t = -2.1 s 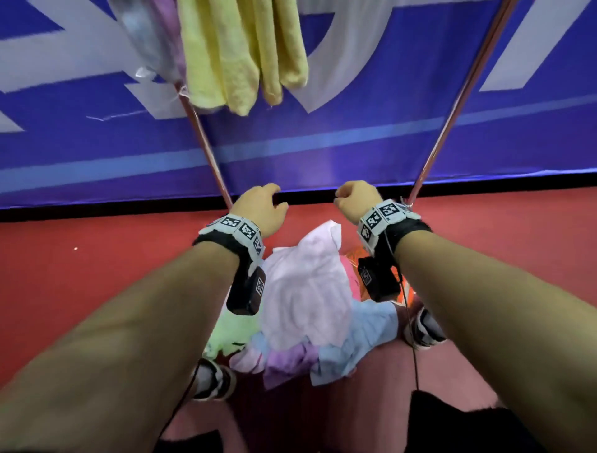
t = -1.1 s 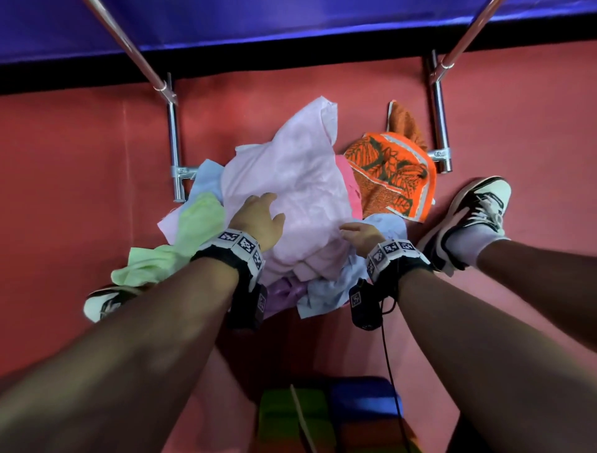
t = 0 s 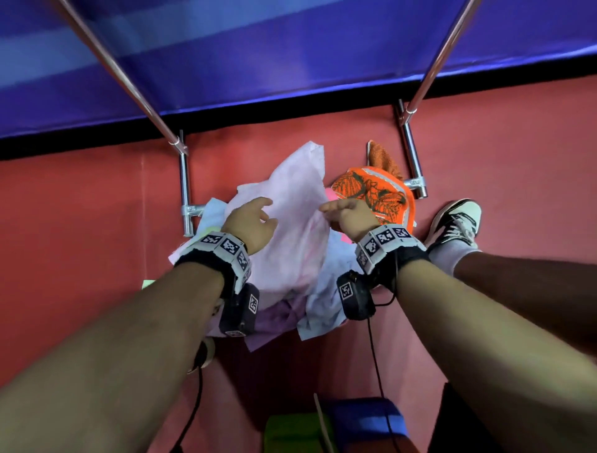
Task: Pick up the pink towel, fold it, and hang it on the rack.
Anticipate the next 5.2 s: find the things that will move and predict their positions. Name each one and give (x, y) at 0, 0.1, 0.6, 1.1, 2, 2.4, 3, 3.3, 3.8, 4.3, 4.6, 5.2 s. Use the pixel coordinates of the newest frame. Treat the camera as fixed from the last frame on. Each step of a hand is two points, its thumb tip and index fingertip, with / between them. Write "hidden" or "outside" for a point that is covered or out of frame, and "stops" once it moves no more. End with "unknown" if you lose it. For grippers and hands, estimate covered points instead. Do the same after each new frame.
light pink towel: (289, 229) (289, 226) (292, 171) (267, 188) (272, 212) (264, 192) (262, 200) (266, 202) (274, 183) (269, 171) (259, 194) (265, 203)
left hand: (274, 218)/(271, 201) (285, 211)/(276, 182) (307, 63)/outside (230, 73)/outside (293, 160)/(253, 102) (248, 133)/(244, 85) (260, 120)/(258, 80) (269, 125)/(264, 76) (262, 156)/(258, 101) (206, 132)/(214, 117) (230, 136)/(245, 123) (261, 157)/(262, 111)
right hand: (331, 219)/(321, 213) (325, 201)/(311, 193) outside (277, 139)/(292, 50) (304, 120)/(301, 99) (293, 116)/(283, 96) (283, 136)/(267, 85) (277, 130)/(260, 121) (315, 86)/(311, 85) (340, 79)/(332, 79) (283, 138)/(278, 137) (283, 141)/(279, 143)

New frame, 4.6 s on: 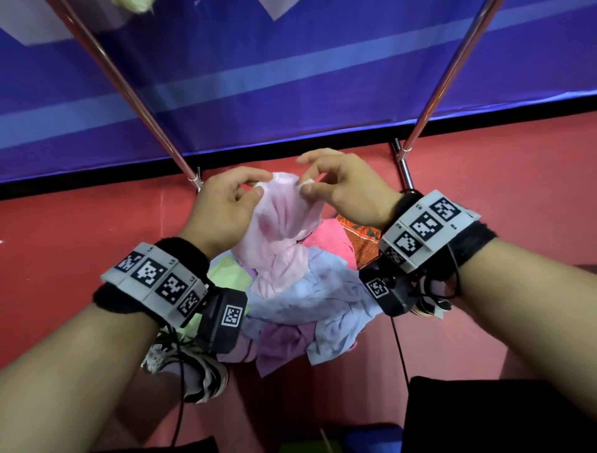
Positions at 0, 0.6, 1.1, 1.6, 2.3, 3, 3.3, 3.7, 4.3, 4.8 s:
light pink towel: (277, 232) (284, 240) (286, 221) (292, 222) (285, 229) (284, 237) (284, 237) (284, 237) (284, 241) (286, 235)
left hand: (258, 187)/(271, 178) (284, 204)/(285, 169) (250, 182)/(264, 157) (283, 192)/(279, 157) (277, 185)/(281, 172) (291, 184)/(287, 167) (291, 183)/(292, 172) (291, 186)/(297, 170) (292, 188)/(290, 169) (282, 184)/(299, 153)
right hand: (302, 189)/(298, 189) (302, 192)/(299, 194) (325, 161)/(321, 165) (337, 152)/(329, 156) (311, 171)/(313, 169) (303, 182)/(302, 179) (304, 186)/(301, 181) (302, 181)/(302, 178) (313, 193)/(292, 167) (294, 197)/(287, 150)

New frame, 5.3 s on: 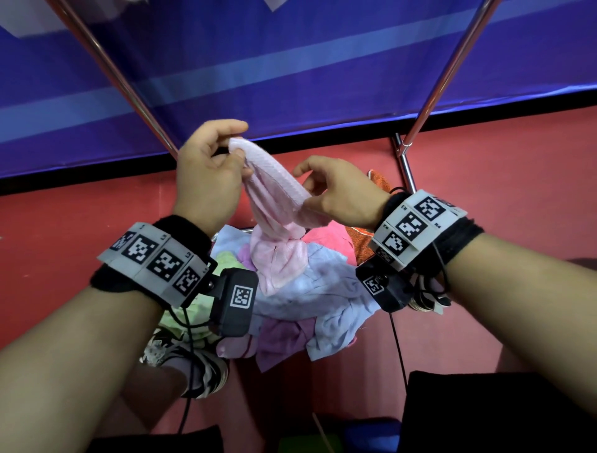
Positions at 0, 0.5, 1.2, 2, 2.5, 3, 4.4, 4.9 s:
light pink towel: (278, 219) (273, 213) (277, 212) (299, 239) hidden hidden hidden hidden
left hand: (235, 154)/(245, 127) (215, 152)/(221, 125) (201, 149)/(207, 122) unknown
right hand: (309, 207)/(291, 181) (311, 200)/(294, 180) (329, 193)/(309, 179) unknown

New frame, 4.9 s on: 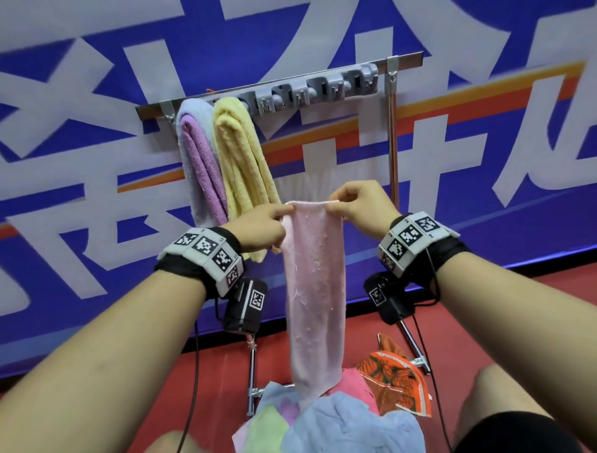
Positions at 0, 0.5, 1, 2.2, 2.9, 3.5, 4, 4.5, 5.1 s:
light pink towel: (315, 294) (315, 298) (318, 298) (327, 312) (329, 302) (318, 293) (303, 295) (317, 291) (311, 259)
left hand: (275, 237)/(299, 211) (307, 232)/(318, 204) (309, 216)/(297, 189) (315, 210)/(318, 197) (307, 209)/(312, 193) (274, 197)/(286, 173) (281, 202)/(246, 145) (286, 198)/(302, 174) (282, 191)/(290, 162)
right hand: (326, 206)/(328, 207) (305, 216)/(304, 217) (312, 204)/(308, 198) (334, 217)/(318, 199) (337, 217)/(346, 186) (313, 189)/(310, 179) (310, 154)/(313, 148) (314, 164)/(324, 153) (323, 235)/(305, 225)

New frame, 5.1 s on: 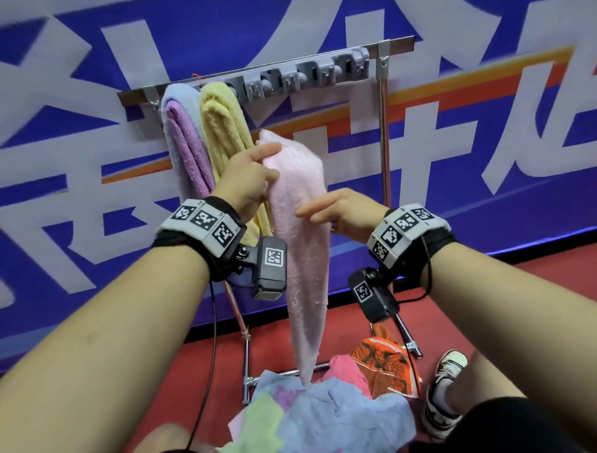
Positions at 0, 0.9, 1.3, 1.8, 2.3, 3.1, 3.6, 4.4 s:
light pink towel: (303, 248) (318, 275) (302, 257) (319, 259) (341, 250) (314, 263) (314, 242) (303, 221)
left hand: (272, 179)/(280, 149) (303, 215)/(306, 184) (280, 181)/(280, 156) (287, 161)/(276, 136) (319, 190)/(304, 151) (289, 185)/(291, 155) (296, 188)/(282, 153) (283, 151)/(294, 118)
right hand: (314, 223)/(296, 213) (331, 182)/(311, 155) (316, 183)/(300, 165) (327, 205)/(306, 193) (347, 165)/(333, 137) (319, 212)/(298, 202) (326, 176)/(305, 148) (322, 132)/(328, 130)

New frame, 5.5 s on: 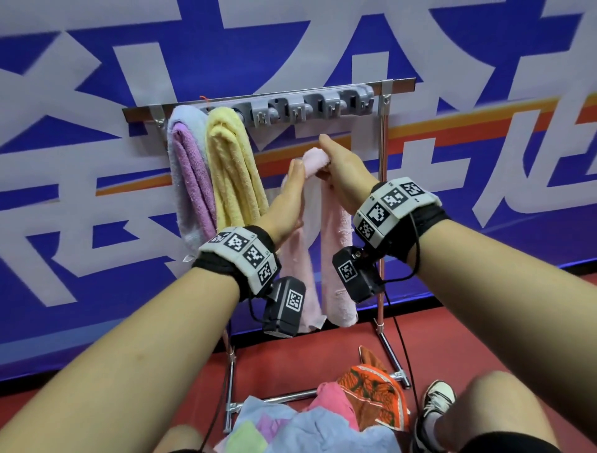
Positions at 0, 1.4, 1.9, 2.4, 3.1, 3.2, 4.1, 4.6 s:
light pink towel: (315, 238) (303, 205) (299, 178) (281, 170) (274, 171) (273, 172) (277, 173) (281, 176)
left hand: (300, 153)/(307, 158) (283, 137)/(297, 143) (283, 101)/(291, 111) (249, 87)/(270, 107) (252, 113)/(272, 128) (257, 118)/(270, 132) (265, 148)/(271, 161) (268, 155)/(273, 164)
right hand: (312, 135)/(300, 168) (310, 110)/(298, 127) (293, 82)/(283, 102) (261, 79)/(257, 101) (277, 110)/(267, 128) (271, 111)/(268, 133) (289, 137)/(286, 155) (288, 147)/(290, 159)

